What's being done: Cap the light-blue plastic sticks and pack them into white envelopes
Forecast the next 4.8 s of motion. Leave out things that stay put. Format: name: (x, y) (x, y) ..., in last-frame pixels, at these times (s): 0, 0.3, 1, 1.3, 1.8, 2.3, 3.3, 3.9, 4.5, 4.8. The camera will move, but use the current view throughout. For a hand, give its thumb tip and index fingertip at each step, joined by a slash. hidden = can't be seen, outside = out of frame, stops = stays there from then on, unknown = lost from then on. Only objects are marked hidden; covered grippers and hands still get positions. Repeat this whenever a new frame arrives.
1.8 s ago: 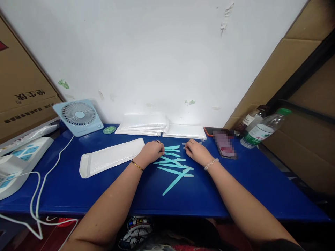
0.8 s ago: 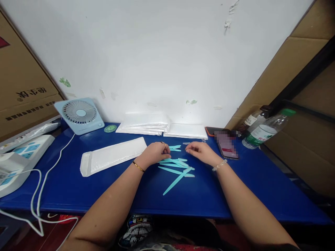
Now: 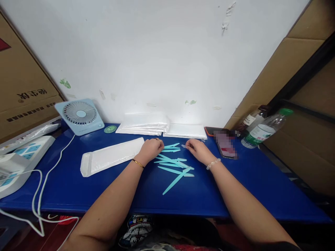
left hand: (162, 147)/(161, 150) (164, 146)/(163, 148) (165, 152)/(165, 151) (164, 148)/(162, 152) (170, 145)/(169, 149) (170, 147)/(169, 150) (162, 148)/(161, 148) (166, 149)/(165, 151) (171, 166)/(172, 160) (173, 166)/(173, 161)
right hand: (188, 146)/(187, 148) (187, 146)/(186, 148) (200, 145)/(197, 144) (195, 148)/(194, 147) (194, 136)/(195, 135) (190, 140)/(188, 141) (192, 148)/(191, 148) (184, 150)/(182, 150) (182, 167)/(177, 161) (181, 165)/(178, 161)

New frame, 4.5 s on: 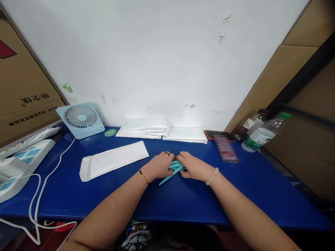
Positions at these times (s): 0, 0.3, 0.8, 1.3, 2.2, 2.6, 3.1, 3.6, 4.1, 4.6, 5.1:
white padded envelope: (114, 160) (114, 160) (114, 160) (114, 160) (143, 143) (154, 136) (170, 152) (167, 151) (173, 151) (170, 149) (169, 156)
bunch of light-blue plastic sticks: (175, 168) (176, 166) (186, 158) (187, 155) (192, 150) (195, 149) (201, 145) (207, 143) (215, 141) (187, 131) hidden
left hand: (172, 170)/(172, 164) (173, 170)/(173, 165) (183, 163)/(181, 160) (193, 165)/(191, 160) unknown
right hand: (182, 171)/(178, 165) (182, 169)/(178, 165) (191, 165)/(185, 150) (197, 148)/(190, 134) (184, 149)/(183, 150) (184, 148)/(184, 143) (190, 148)/(199, 151) unknown

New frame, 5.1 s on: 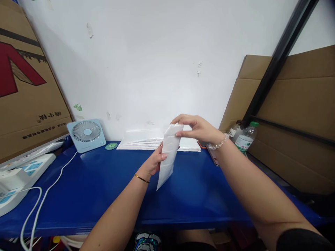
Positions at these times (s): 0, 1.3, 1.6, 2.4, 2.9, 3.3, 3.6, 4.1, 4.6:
white padded envelope: (169, 155) (184, 141) stops
white padded envelope: hidden (142, 136) (142, 136) (152, 148) (151, 141) (145, 124) (121, 160) (121, 165) (121, 165)
bunch of light-blue plastic sticks: hidden hidden hidden hidden (175, 163) (168, 168) (169, 170) (174, 171) (176, 174)
left hand: (168, 155)/(172, 143) (151, 145)/(151, 146) (149, 146)/(150, 147) (143, 137)/(147, 134) (144, 125)/(144, 121) (148, 122)/(147, 117) (151, 162)/(151, 154) (165, 167)/(165, 166) (164, 155)/(164, 157)
right hand: (179, 135)/(176, 131) (195, 136)/(196, 137) (165, 137)/(167, 132) (175, 159)/(177, 152) (170, 168)/(167, 158) (173, 173)/(169, 162) (177, 179)/(170, 164) (176, 163)/(173, 161) (187, 156)/(188, 157)

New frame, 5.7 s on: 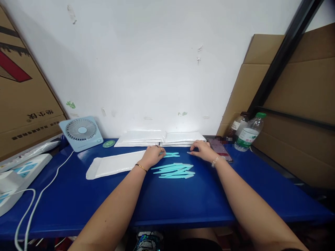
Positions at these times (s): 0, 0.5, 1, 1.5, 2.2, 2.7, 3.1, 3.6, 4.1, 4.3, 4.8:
left hand: (165, 153)/(165, 154) (168, 152)/(169, 153) (166, 153)/(166, 155) (175, 166)/(173, 165) (167, 154)/(166, 152) (171, 157)/(169, 158) (166, 155)/(166, 152) (169, 151)/(171, 151) (167, 152)/(165, 157) (168, 153)/(167, 157) (164, 155)/(165, 150)
right hand: (190, 152)/(192, 152) (178, 160)/(181, 160) (190, 152)/(192, 153) (182, 166)/(184, 163) (184, 164)/(185, 162) (183, 157)/(184, 157) (181, 159)/(181, 160) (182, 157)/(183, 157) (189, 152)/(188, 154) (183, 154)/(182, 153) (189, 162)/(188, 160)

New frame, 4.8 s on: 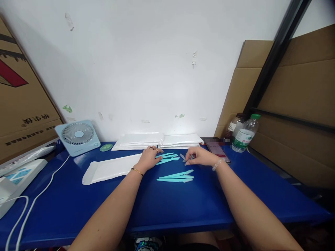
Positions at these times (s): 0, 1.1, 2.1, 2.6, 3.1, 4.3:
left hand: (162, 157)/(163, 152) (162, 158)/(164, 154) (162, 155)/(163, 155) (172, 161)/(171, 163) (164, 153)/(165, 159) (171, 158)/(169, 162)
right hand: (187, 164)/(187, 162) (187, 166)/(188, 165) (187, 155)/(189, 154) (182, 178)/(184, 175) (190, 150)/(190, 147) (179, 152)/(180, 155)

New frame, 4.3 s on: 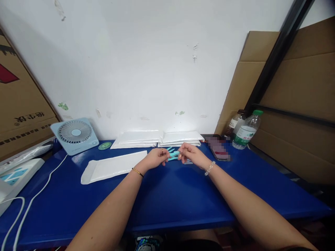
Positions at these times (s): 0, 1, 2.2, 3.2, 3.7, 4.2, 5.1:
light-blue plastic stick: (173, 154) (170, 174) stops
left hand: (171, 156)/(169, 160) (165, 162)/(165, 158) (169, 165)/(168, 166) (165, 153)/(164, 157) (171, 161)/(169, 164) (163, 159)/(162, 160) (165, 156)/(164, 157)
right hand: (179, 150)/(181, 153) (188, 162)/(187, 163) (185, 162)/(183, 163) (187, 151)/(184, 152) (183, 158)/(181, 158) (189, 157)/(188, 158) (187, 157)/(186, 158)

